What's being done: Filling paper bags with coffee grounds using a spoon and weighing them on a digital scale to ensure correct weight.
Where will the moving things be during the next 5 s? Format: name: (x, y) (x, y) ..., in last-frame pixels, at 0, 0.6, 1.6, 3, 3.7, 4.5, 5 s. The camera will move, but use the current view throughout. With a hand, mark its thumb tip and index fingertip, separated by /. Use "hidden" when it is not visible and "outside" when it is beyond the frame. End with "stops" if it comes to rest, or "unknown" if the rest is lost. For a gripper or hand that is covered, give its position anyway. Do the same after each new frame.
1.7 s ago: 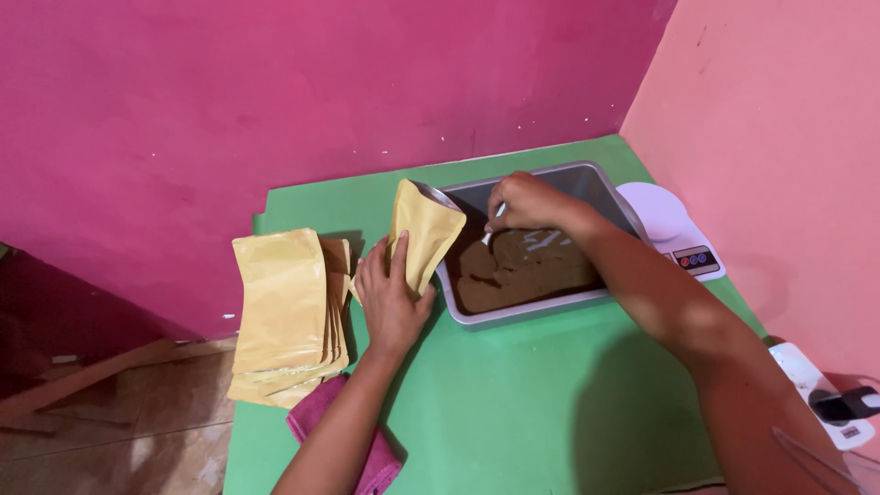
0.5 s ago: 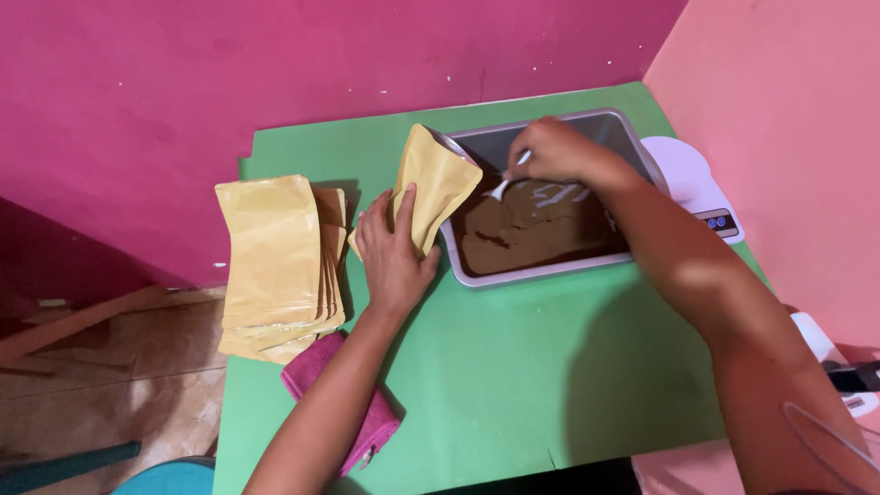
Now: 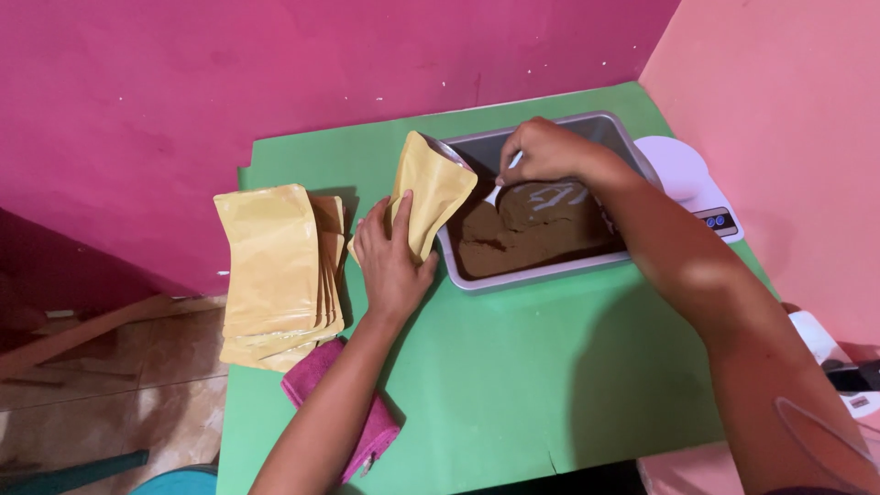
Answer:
white plastic spoon: (503, 179) (511, 175) (527, 114) (535, 164) (524, 170) (517, 182) (492, 175)
left hand: (432, 254)/(408, 192) (432, 255)/(409, 192) (433, 257)/(419, 198) (435, 240)/(399, 199) (432, 232)/(397, 198) (438, 234)/(402, 198) (446, 234)/(408, 202)
right hand: (500, 181)/(504, 177) (512, 168)/(519, 168) (536, 98)/(541, 95) (543, 145)/(550, 140) (535, 153)/(548, 152) (525, 168)/(529, 169) (490, 175)/(494, 175)

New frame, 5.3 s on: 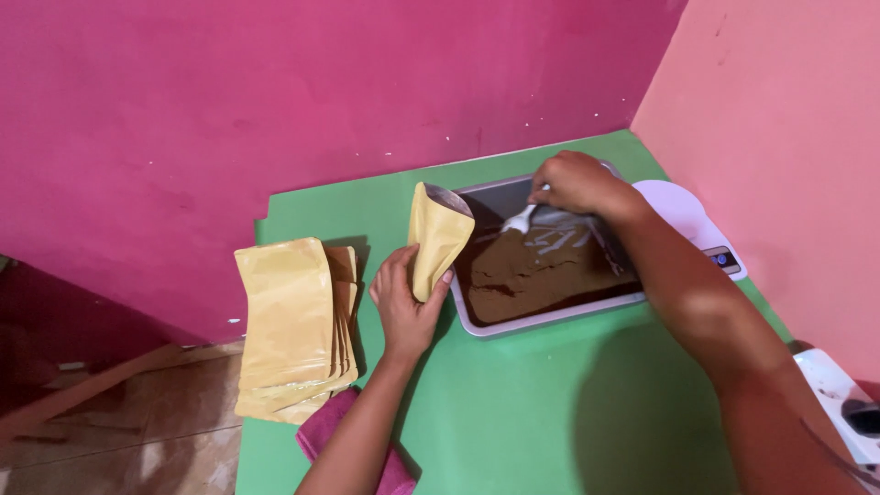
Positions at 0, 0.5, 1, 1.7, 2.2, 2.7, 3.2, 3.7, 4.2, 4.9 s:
open yellow paper pouch: (439, 237) (438, 237) (437, 236) (437, 236) (436, 234) (435, 237) (448, 246) (455, 254) (448, 253) (425, 250)
white plastic spoon: (528, 212) (499, 217) (529, 230) (523, 214) (505, 241) (521, 226) (527, 216) (521, 194) (517, 181) (498, 235)
gray plastic tub of coffee grounds: (545, 252) (545, 252) (545, 252) (545, 252) (545, 252) (545, 252) (545, 252) (545, 252) (545, 252) (574, 277)
left hand: (451, 277)/(417, 249) (450, 275)/(418, 250) (449, 275)/(417, 252) (448, 275)/(418, 252) (450, 273)/(420, 253) (445, 275)/(418, 252) (468, 292)/(423, 244) (468, 294)/(431, 249) (466, 293)/(422, 246) (455, 280)/(394, 245)
right hand: (532, 200)/(538, 199) (507, 212)/(515, 210) (536, 213)/(541, 214) (528, 200)/(530, 198) (504, 240)/(508, 241) (517, 226)/(528, 218) (538, 204)/(540, 202) (527, 170)/(533, 162) (530, 158)/(545, 150) (492, 276)/(496, 228)

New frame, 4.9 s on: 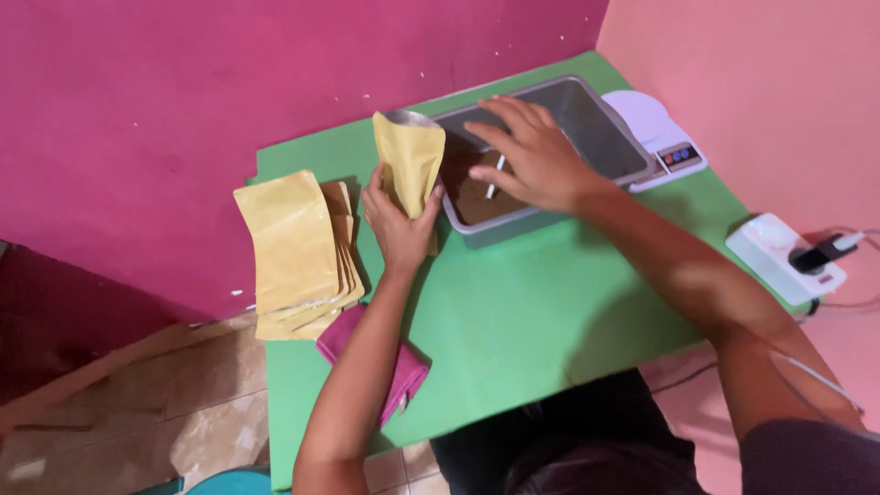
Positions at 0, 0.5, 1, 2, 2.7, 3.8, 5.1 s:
open yellow paper pouch: (410, 168) (382, 177) (434, 187) (483, 178) (491, 181) (524, 178) (502, 180)
gray plastic tub of coffee grounds: (543, 155) (500, 119) (487, 119) stops
left hand: (441, 193)/(380, 166) (426, 189)/(340, 177) (492, 228)/(395, 177) (464, 224)/(461, 216) (465, 218)/(462, 217) (484, 233)/(479, 214) (480, 225)/(480, 225)
right hand: (472, 174)/(472, 129) (447, 148)/(450, 120) (579, 146)/(609, 95) (529, 208)/(532, 215) (525, 226)/(537, 201) (552, 243)/(548, 208) (539, 214)/(548, 212)

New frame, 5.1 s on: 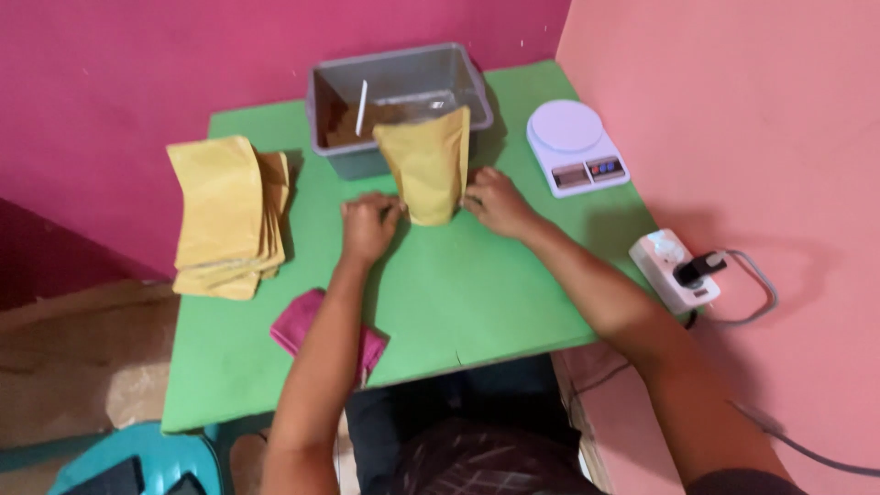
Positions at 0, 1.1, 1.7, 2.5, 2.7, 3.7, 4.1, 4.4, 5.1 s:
open yellow paper pouch: (426, 166) (422, 172) (420, 169) (419, 167) (417, 170) (425, 191) stops
white digital scale: (575, 146) (546, 161) (533, 168) (533, 175) stops
left hand: (402, 207)/(402, 207) (400, 216)/(399, 214) (398, 215)/(398, 213) (397, 215)/(396, 213) (398, 218)/(397, 215) (412, 222)/(408, 203) (405, 220)/(407, 207) (404, 218)/(406, 203) (406, 228)/(405, 222)
right hand: (459, 203)/(468, 203) (517, 172)/(540, 131) (558, 194)/(555, 152) (541, 173)/(547, 132) (458, 217)/(454, 192) (434, 241)/(450, 205) (434, 245)/(441, 205) (440, 233)/(452, 191) (450, 164)/(456, 126)

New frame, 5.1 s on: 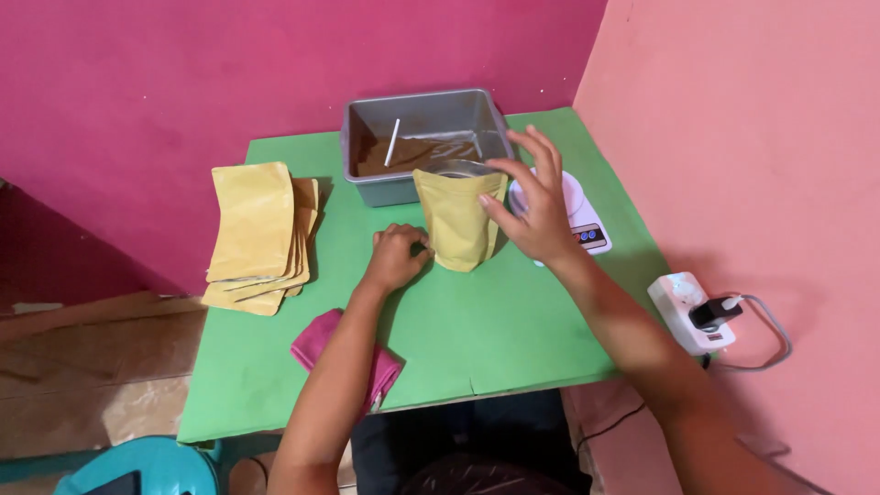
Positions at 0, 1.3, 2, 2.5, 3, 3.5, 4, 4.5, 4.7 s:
open yellow paper pouch: (459, 217) (469, 203) (451, 209) (472, 189) (449, 210) (446, 201) (475, 187) (447, 209) (461, 201)
left hand: (429, 254)/(427, 248) (432, 247)/(430, 244) (423, 238)/(423, 234) (417, 226)/(421, 220) (419, 236)/(420, 229) (417, 236)/(418, 231) (419, 231)/(416, 220) (418, 237)/(418, 232) (414, 231)/(416, 221)
right hand: (480, 195)/(488, 161) (491, 160)/(506, 125) (443, 262)/(450, 231) (447, 239)/(459, 215) (444, 249)/(457, 227) (445, 249)/(454, 239) (452, 230)/(459, 208) (435, 249)/(459, 251) (442, 231)/(457, 235)

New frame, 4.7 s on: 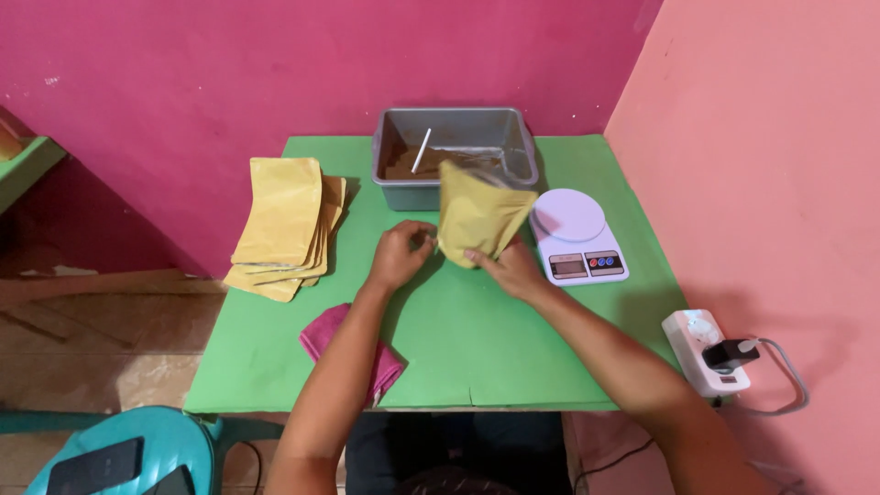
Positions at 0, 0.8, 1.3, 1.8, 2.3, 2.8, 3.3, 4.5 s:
left hand: (431, 240)/(435, 230) (425, 238)/(431, 229) (427, 240)/(432, 227) (430, 234)/(423, 236) (407, 215)/(405, 222) (521, 25)/(490, 5) (555, 14)/outside outside
right hand: (458, 241)/(472, 247) (453, 235)/(484, 258) (451, 248)/(483, 266) (458, 241)/(483, 258) (467, 248)/(475, 239) (542, 142)/(517, 72) (552, 2)/outside (723, 170)/(711, 154)

